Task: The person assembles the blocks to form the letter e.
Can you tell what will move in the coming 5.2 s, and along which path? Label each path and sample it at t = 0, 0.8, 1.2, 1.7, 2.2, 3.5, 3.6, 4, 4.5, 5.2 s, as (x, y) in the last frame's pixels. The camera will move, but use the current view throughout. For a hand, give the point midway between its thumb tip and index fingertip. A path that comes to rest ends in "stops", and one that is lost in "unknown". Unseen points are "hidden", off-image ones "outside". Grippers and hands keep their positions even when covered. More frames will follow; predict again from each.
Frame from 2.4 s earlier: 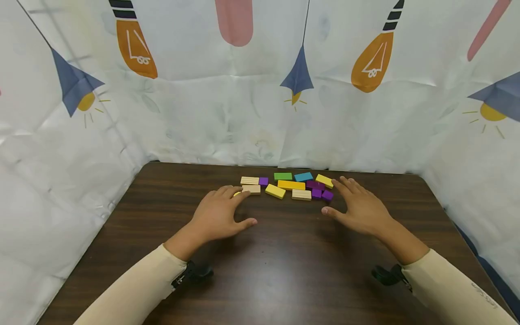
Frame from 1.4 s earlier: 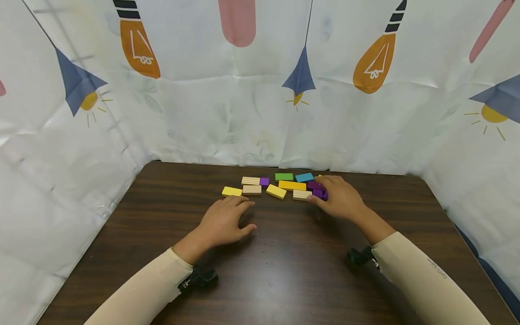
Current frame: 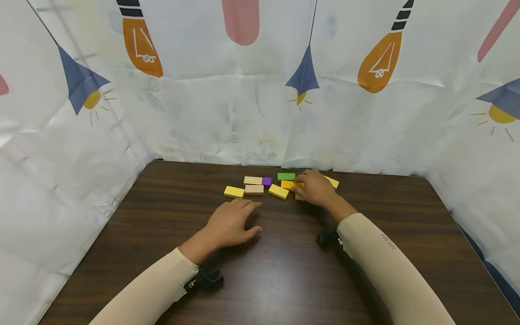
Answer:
long orange block: (292, 185) (291, 182) (296, 186) (301, 203) (302, 219) (301, 230) stops
left hand: (248, 218) (249, 219) (251, 219) (255, 222) (259, 226) (275, 232) (277, 232) (282, 232) stops
right hand: (281, 186) (280, 185) (285, 189) (290, 206) (289, 223) (291, 229) (293, 225) (299, 211) (295, 200) (294, 197)

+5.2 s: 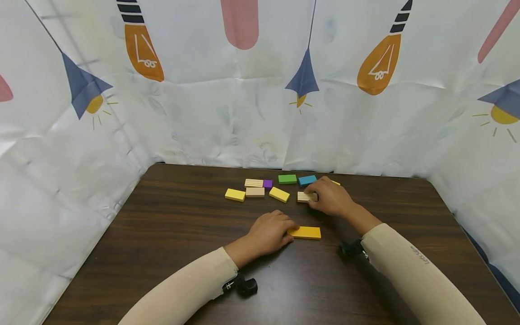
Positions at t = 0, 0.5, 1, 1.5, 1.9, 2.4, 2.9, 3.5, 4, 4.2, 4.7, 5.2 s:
plain wooden block: (306, 197) (319, 205) (328, 218) (332, 230) stops
right hand: (295, 199) (308, 209) (319, 223) (323, 235) (321, 238) (320, 238) (320, 236) (325, 197) (315, 191) (312, 191) (305, 189) (301, 189)

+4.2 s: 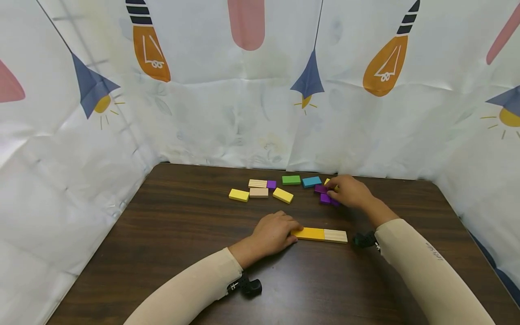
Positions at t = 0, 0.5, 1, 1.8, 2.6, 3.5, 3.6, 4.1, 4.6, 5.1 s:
dark purple block: (322, 189) (318, 189) (318, 188) (342, 193) (343, 211) (341, 215) (340, 216) (343, 222) stops
right hand: (316, 192) (309, 190) (305, 190) (326, 196) (330, 215) (325, 218) (325, 217) (326, 214) (332, 197) (329, 186)

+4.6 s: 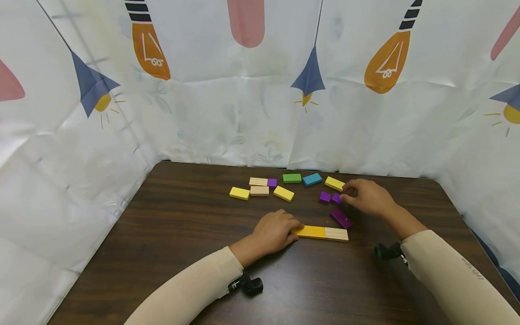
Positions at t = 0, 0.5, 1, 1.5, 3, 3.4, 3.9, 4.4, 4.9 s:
yellow block: (335, 183) (335, 183) (333, 183) (334, 182) (316, 206) (317, 205) (319, 206) stops
right hand: (333, 195) (330, 184) (326, 184) (326, 184) (306, 209) (308, 207) (309, 208) (310, 206) (316, 219)

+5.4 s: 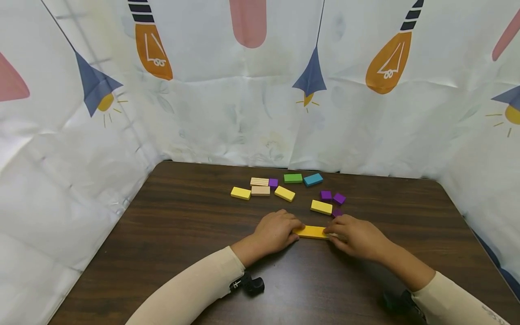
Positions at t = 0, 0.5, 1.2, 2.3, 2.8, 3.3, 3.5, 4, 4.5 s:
yellow block: (284, 193) (284, 193) (284, 193) (284, 193) (291, 197) (297, 197) (299, 198) (302, 202) (304, 204)
left hand: (291, 234) (290, 234) (291, 234) (278, 197) (277, 195) (283, 199) (286, 200) (291, 204) (293, 206)

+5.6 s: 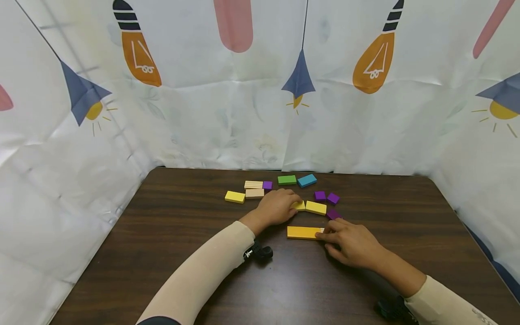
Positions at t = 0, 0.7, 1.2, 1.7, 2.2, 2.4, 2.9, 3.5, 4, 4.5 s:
yellow block: (235, 196) (235, 196) (235, 196) (235, 196) (238, 197) (239, 197) (239, 198) (247, 203) (264, 209) (275, 210)
left hand: (288, 208) (273, 198) (255, 197) (242, 198) (229, 200) (226, 199) (224, 200) (233, 204) (251, 212) (261, 213)

